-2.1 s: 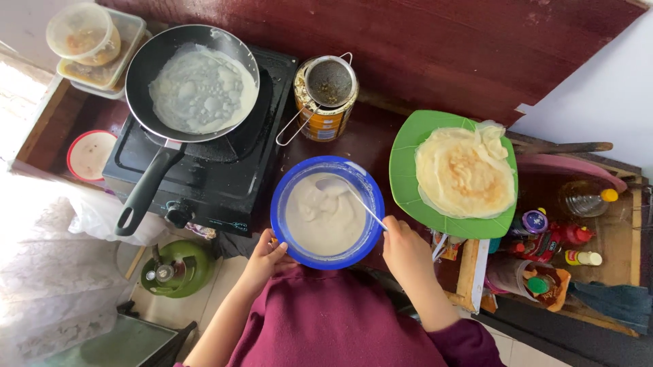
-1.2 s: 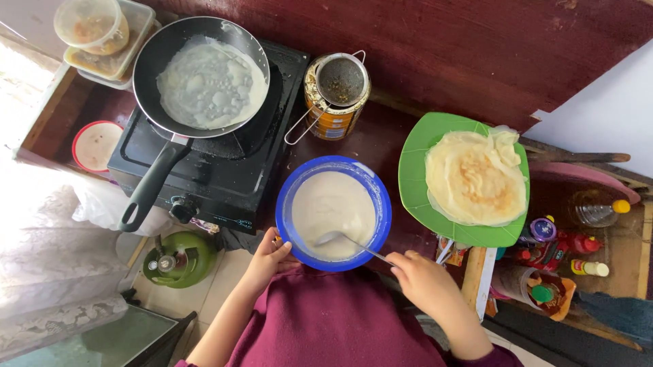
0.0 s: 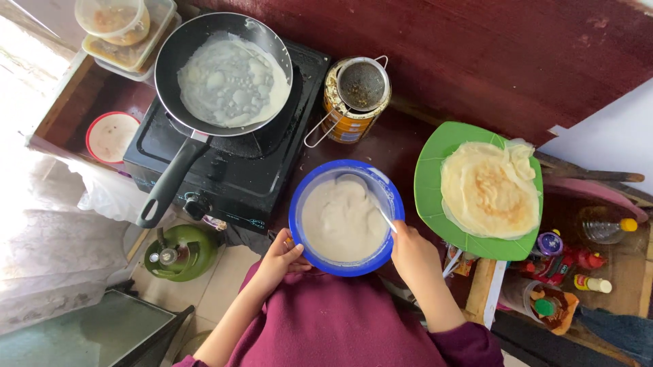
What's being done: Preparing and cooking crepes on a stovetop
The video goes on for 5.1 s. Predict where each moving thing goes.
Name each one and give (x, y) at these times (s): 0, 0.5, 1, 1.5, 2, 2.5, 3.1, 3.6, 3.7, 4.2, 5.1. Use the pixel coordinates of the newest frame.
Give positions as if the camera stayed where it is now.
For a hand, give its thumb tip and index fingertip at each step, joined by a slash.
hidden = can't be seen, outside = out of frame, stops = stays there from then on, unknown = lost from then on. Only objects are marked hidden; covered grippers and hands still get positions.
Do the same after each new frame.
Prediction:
metal ladle: (371, 200) (368, 225) (370, 221) (342, 241) (332, 237) (368, 211) (359, 231) (362, 232) (352, 236) (377, 222) (369, 217)
left hand: (301, 247)/(300, 241) (302, 246)/(301, 242) (303, 247)/(306, 240) (303, 249)/(306, 253) (300, 246)/(290, 262) (301, 246)/(291, 260) (300, 247)/(285, 254) (300, 246)/(286, 252) (301, 247)/(287, 252) (303, 246)/(290, 251) (301, 241)/(306, 242)
right hand: (395, 237)/(394, 228) (396, 261)/(397, 253) (382, 249)/(388, 248) (367, 285)/(364, 266) (351, 283)/(352, 270) (371, 250)/(377, 236) (367, 279)/(373, 269) (361, 259)/(367, 256) (354, 261)/(360, 258) (383, 269)/(387, 265) (398, 263)/(400, 256)

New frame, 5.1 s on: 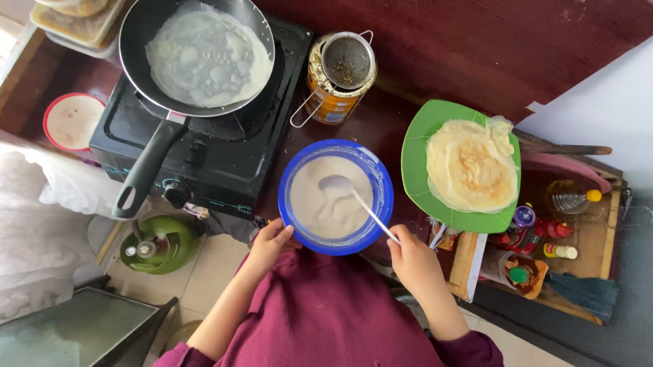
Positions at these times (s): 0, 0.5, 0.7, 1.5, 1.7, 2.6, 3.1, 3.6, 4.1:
metal ladle: (359, 201) (338, 203) (348, 201) (349, 205) (372, 197) (350, 233) (333, 215) (373, 185) (346, 223)
right hand: (390, 245)/(391, 238) (361, 233)/(365, 227) (374, 241)/(377, 234) (373, 240)/(375, 234) (389, 238)/(391, 232) (389, 270)/(385, 260) (366, 247)/(360, 237) (396, 224)/(391, 210) (362, 241)/(358, 231)

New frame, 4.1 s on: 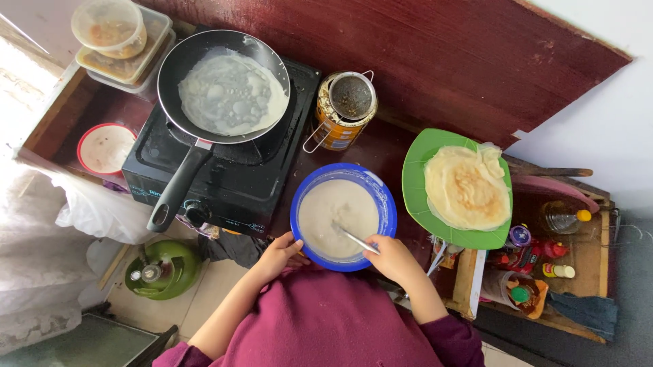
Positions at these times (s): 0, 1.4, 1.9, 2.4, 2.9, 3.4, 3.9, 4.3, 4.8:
metal ladle: (352, 238) (355, 248) (350, 241) (373, 201) (365, 219) (375, 211) (359, 252) (364, 238) (374, 245)
left hand: (302, 242)/(307, 239) (300, 243)/(306, 242) (300, 243)/(304, 244) (300, 243)/(306, 239) (300, 243)/(305, 239) (300, 242)/(306, 240) (301, 242)/(306, 243) (237, 237)/(248, 237) (151, 167)/(191, 171)
right hand: (367, 254)/(363, 245) (387, 276)/(381, 265) (377, 263)/(376, 255) (391, 230)/(394, 228) (396, 253)/(393, 240) (398, 249)/(393, 237) (374, 264)/(374, 262) (376, 253)/(379, 249) (390, 247)/(393, 239)

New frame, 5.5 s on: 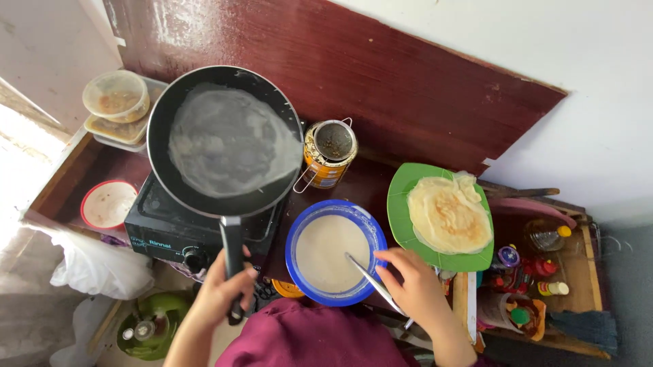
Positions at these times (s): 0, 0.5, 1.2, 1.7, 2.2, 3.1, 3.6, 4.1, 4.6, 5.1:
black frying pan: (225, 144) (298, 195) (297, 199) (297, 203) (296, 202) (287, 196) (294, 196) (299, 197) (299, 198) (283, 191)
left hand: (255, 273)/(249, 257) (300, 316)/(294, 293) (296, 321)/(289, 297) (295, 324)/(287, 294) (295, 325)/(287, 292) (295, 316)/(288, 299) (297, 317)/(287, 308) (299, 322)/(290, 308) (300, 324)/(289, 314) (295, 316)/(289, 301)
right hand: (380, 269)/(376, 254) (355, 176)/(357, 169) (348, 174)/(348, 174) (344, 183)/(344, 181) (346, 182)/(346, 178) (349, 224)/(350, 222) (319, 228)/(319, 220) (324, 222)/(322, 227) (325, 219)/(326, 229) (338, 235)/(339, 233)

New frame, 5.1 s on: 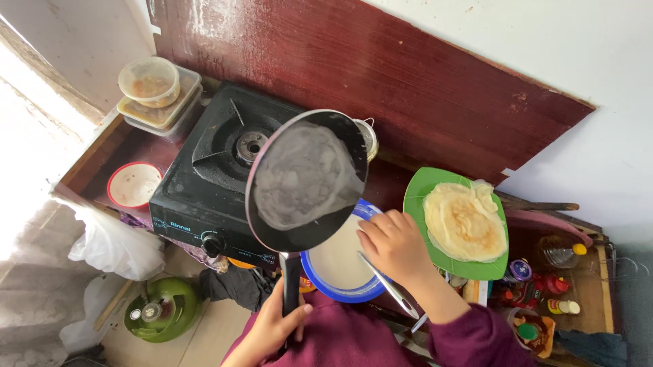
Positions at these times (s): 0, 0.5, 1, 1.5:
black frying pan: (306, 182) (257, 142) (254, 134) (253, 136)
left hand: (311, 305)/(305, 291) (266, 231)/(270, 227) (259, 210)/(263, 207) (260, 213)/(266, 210)
right hand: (359, 229)/(361, 227) (397, 272)/(397, 264) (401, 279)/(400, 270) (396, 276)/(395, 269)

